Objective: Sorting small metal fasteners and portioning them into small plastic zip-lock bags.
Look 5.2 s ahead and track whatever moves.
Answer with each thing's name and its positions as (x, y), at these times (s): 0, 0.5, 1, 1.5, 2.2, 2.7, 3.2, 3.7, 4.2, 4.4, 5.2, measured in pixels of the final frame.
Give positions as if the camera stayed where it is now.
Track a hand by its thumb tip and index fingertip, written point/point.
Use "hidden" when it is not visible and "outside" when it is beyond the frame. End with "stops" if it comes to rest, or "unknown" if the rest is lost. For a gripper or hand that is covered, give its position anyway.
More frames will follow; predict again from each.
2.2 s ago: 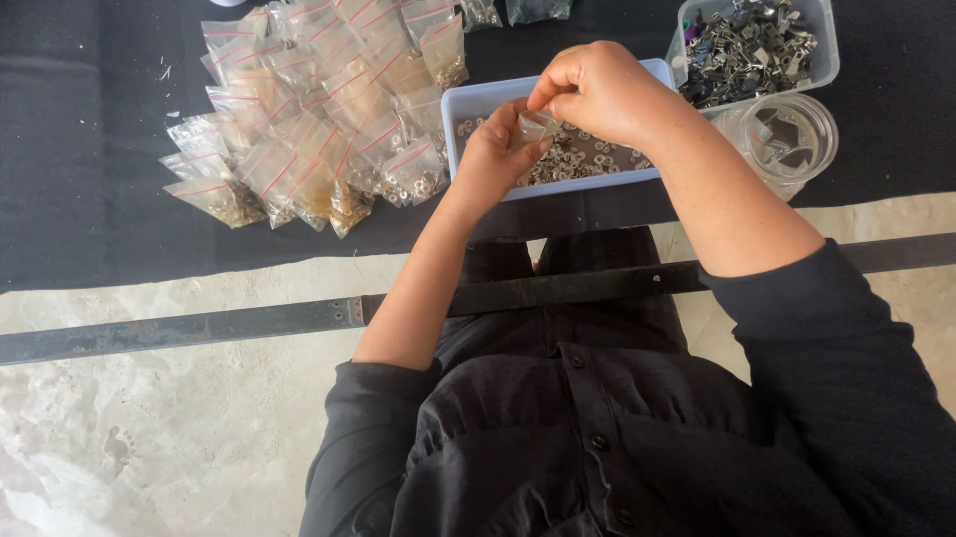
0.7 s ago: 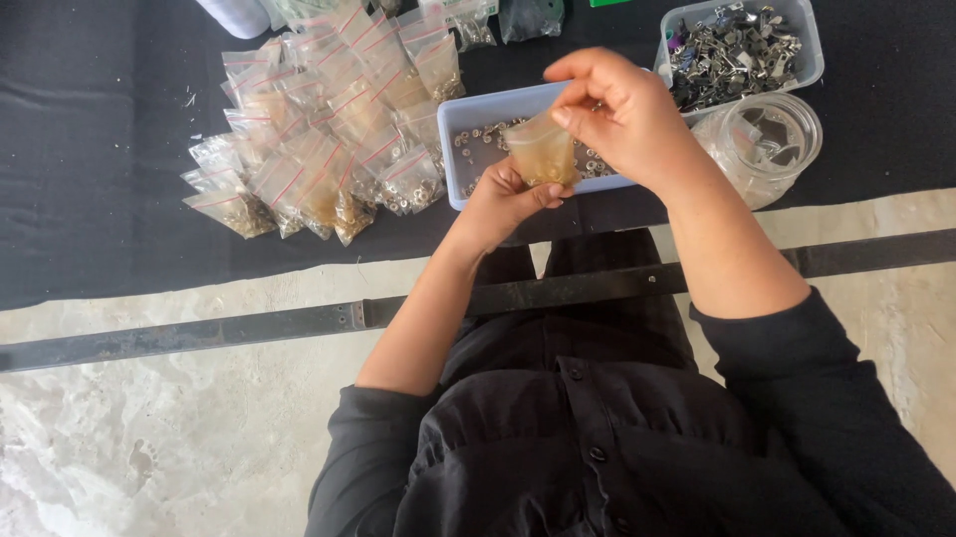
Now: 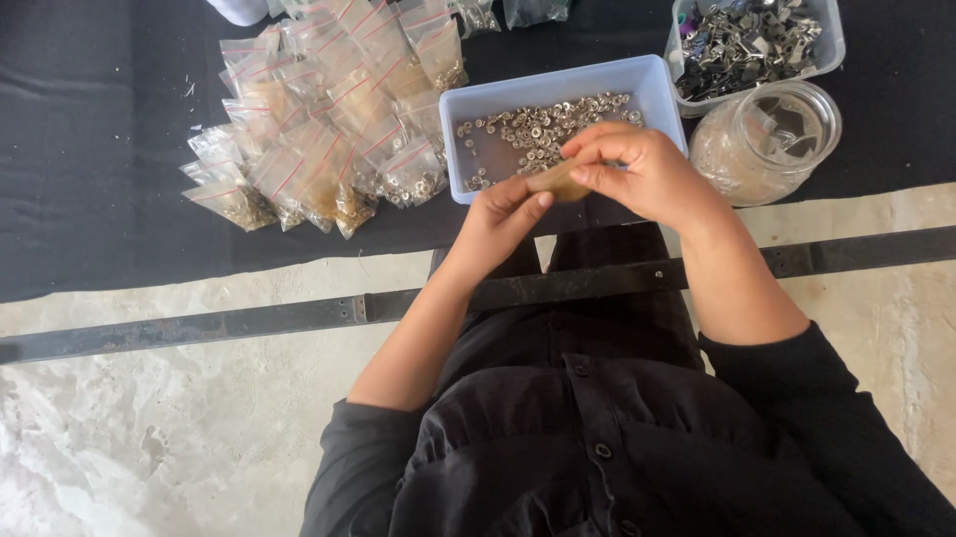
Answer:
yellowish zip-lock bag of fasteners: (560, 182) (406, 193) (382, 180) stops
clear zip-lock bag with red stripe: hidden hidden hidden hidden hidden hidden (704, 124) (552, 193) (555, 225) (552, 230) (562, 256)
left hand: (552, 196)/(557, 184) (391, 199)/(404, 204) (370, 218)/(322, 186) (425, 235)/(419, 209) (437, 248)/(437, 225) (436, 248)/(437, 227) (531, 248)/(538, 212) (553, 206)/(567, 190) (561, 226)/(561, 222) (560, 232)/(558, 230) (567, 266)/(576, 242)
right hand: (568, 174)/(570, 173) (608, 198)/(598, 185) (613, 204)/(605, 196) (609, 221)/(600, 211) (766, 137)/(770, 139) (781, 137)/(777, 155) (786, 147)/(779, 136) (613, 211)/(608, 201) (584, 221)/(576, 205) (580, 228)/(573, 211) (570, 274)/(559, 258)

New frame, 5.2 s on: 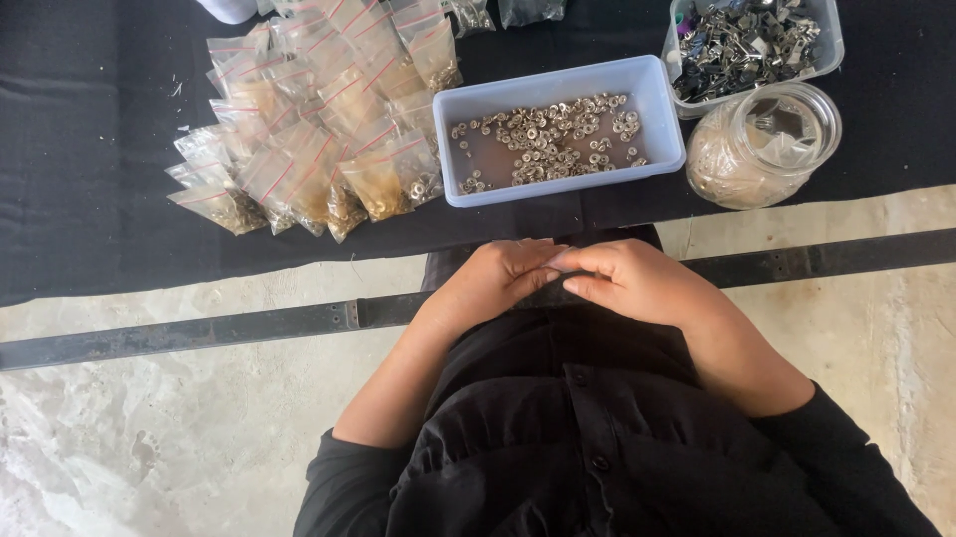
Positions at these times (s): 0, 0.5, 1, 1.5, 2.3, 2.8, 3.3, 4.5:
clear zip-lock bag with red stripe: (559, 263) (550, 283) (528, 286) (515, 289) (517, 292) (516, 290) (516, 291) (511, 122)
pinch of small metal fasteners: hidden hidden hidden hidden hidden hidden (537, 161) (572, 124)
left hand: (564, 274)/(573, 249) (555, 313)/(576, 261) (548, 312)/(567, 267) (523, 303)/(544, 264) (513, 299)/(540, 272) (512, 298)/(540, 271) (523, 303)/(541, 266) (525, 135)/(518, 99)
right hand: (567, 281)/(555, 265) (567, 320)/(560, 305) (554, 296)/(531, 277) (475, 163)/(475, 183) (585, 149)/(594, 144) (529, 149)/(518, 120) (539, 188)/(532, 166) (574, 121)/(567, 111)

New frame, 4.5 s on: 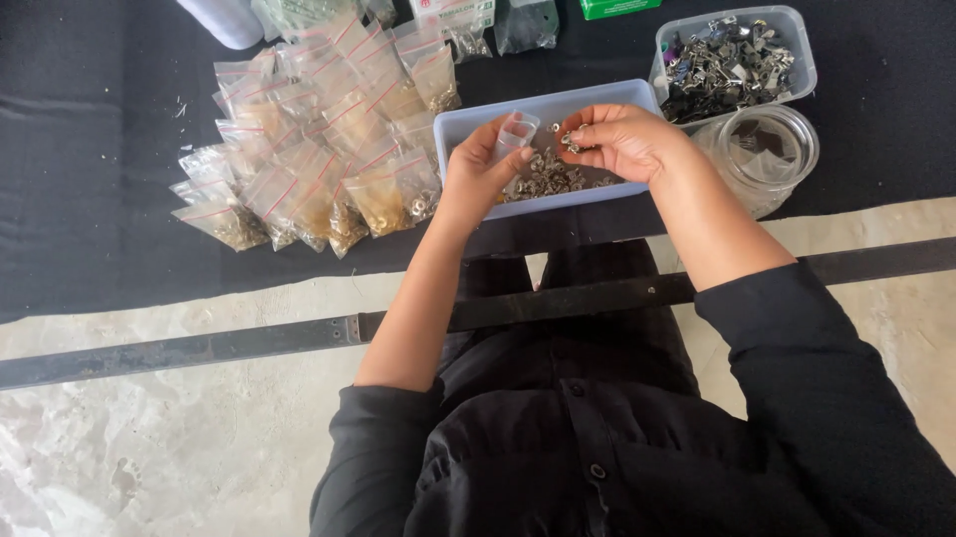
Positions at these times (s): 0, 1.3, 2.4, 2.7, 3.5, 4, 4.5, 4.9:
pinch of small metal fasteners: (571, 142) (555, 106) (552, 105) (551, 104) hidden hidden hidden hidden
left hand: (527, 151)/(520, 118) (541, 162)/(541, 133) (538, 160)/(538, 136) (539, 160)/(538, 134) (538, 161)/(535, 134) (537, 161)/(534, 133) (530, 150)/(523, 126) (528, 147)/(516, 124)
right hand: (573, 139)/(566, 129) (540, 128)/(535, 117) (538, 122)/(526, 122) (540, 122)/(524, 121) (552, 127)/(520, 130) (546, 121)/(501, 129) (563, 160)/(547, 143) (550, 197)/(542, 177)

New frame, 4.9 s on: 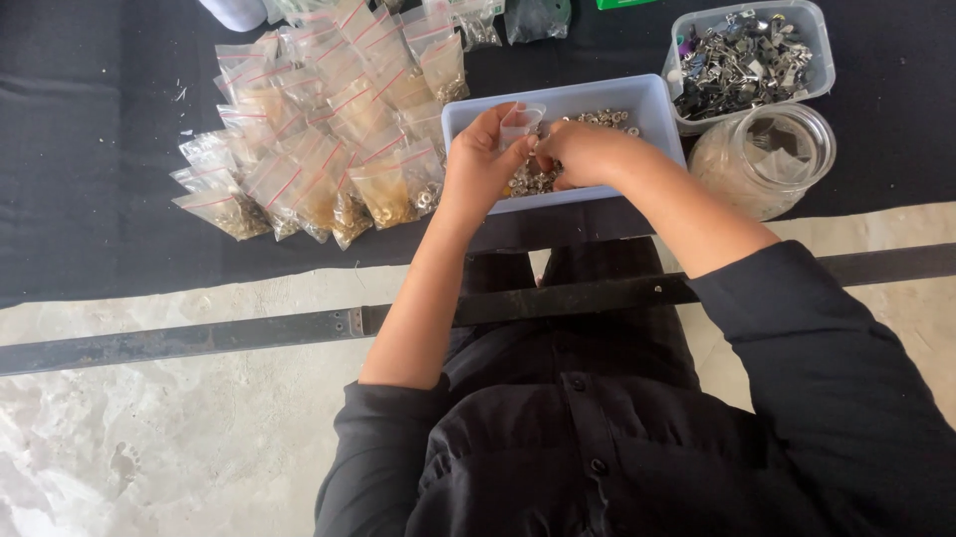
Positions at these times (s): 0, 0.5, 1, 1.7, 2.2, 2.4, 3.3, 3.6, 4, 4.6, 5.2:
clear zip-lock bag with red stripe: (520, 125) (518, 134) (526, 138) (531, 141) (532, 144) (534, 146) (532, 147) (532, 148) (533, 147) (533, 147) (538, 157)
pinch of small metal fasteners: hidden hidden hidden (582, 153) (584, 128) (574, 118) (548, 132) (553, 127) hidden hidden hidden
left hand: (535, 142)/(524, 119) (532, 148)/(518, 120) (540, 153)/(519, 153) (543, 158)/(530, 146) (542, 160)/(540, 131) (544, 161)/(538, 131) (543, 162)/(537, 129) (544, 163)/(533, 127) (544, 163)/(535, 129) (543, 163)/(535, 130) (549, 167)/(558, 126)
right hand: (556, 193)/(548, 172) (585, 159)/(572, 156) (572, 191)/(567, 164) (584, 172)/(567, 166) (582, 130)/(578, 121) (571, 121)/(564, 113) (554, 131)/(541, 129) (557, 132)/(540, 130) (556, 128)/(537, 131) (557, 126)/(536, 133) (564, 158)/(553, 161)

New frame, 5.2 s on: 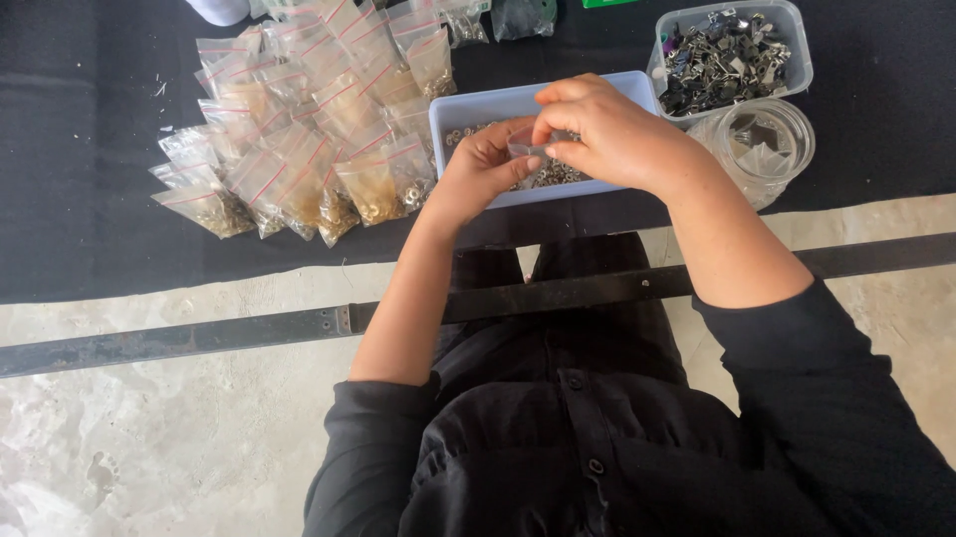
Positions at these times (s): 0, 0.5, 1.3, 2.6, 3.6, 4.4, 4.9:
clear zip-lock bag with red stripe: (529, 151) (565, 168) (586, 281) (411, 184) stops
left hand: (541, 160)/(549, 119) (580, 211)/(596, 185) (598, 304)/(602, 295) (391, 207)/(347, 168) (441, 248)/(444, 227) (440, 248)/(444, 229) (499, 266)/(503, 236)
right hand: (556, 152)/(544, 155) (586, 137)/(595, 123) (588, 274)/(603, 272) (588, 285)/(584, 266) (770, 136)/(766, 149) (779, 136)/(777, 134) (802, 153)/(804, 148)

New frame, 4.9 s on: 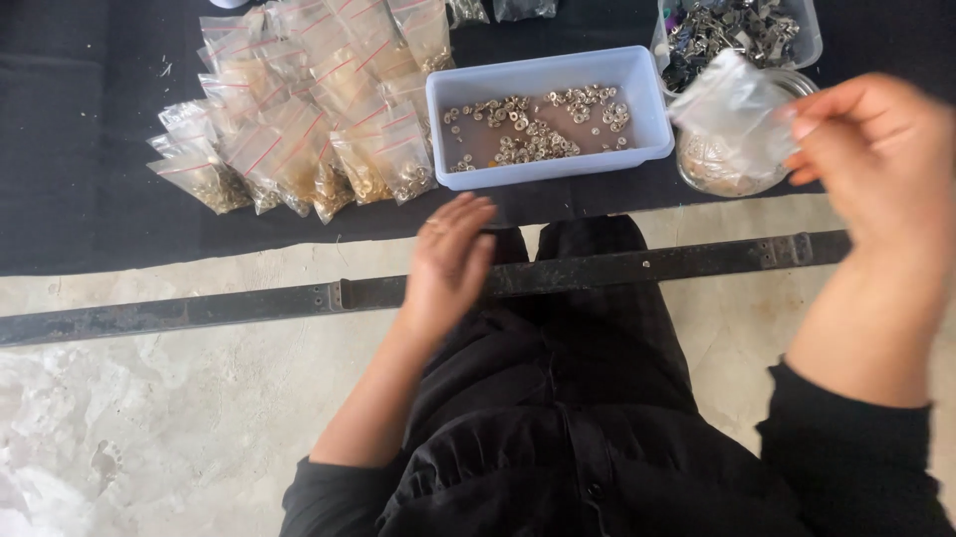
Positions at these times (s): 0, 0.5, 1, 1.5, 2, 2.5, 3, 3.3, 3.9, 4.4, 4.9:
clear zip-lock bag with red stripe: (735, 112) (566, 198) (548, 201) (549, 197) (547, 235) (560, 280) (570, 312) (558, 326) (508, 288) stops
left hand: (486, 238)/(490, 208) (532, 201)/(553, 175) (509, 201)/(532, 178) (510, 203)/(533, 178) (550, 239)/(543, 231) (564, 292)/(564, 269) (575, 324)/(578, 296) (559, 349)/(575, 307) (501, 294)/(531, 264) stops
right hand: (800, 122)/(802, 117) (617, 236)/(588, 218) (608, 215)/(583, 214) (559, 250)/(552, 258) (622, 236)/(625, 214) (569, 302)/(556, 275) (580, 322)/(563, 332) (571, 352)/(560, 341) (627, 109)/(607, 108) (578, 138)/(579, 136) (513, 119)/(497, 118)

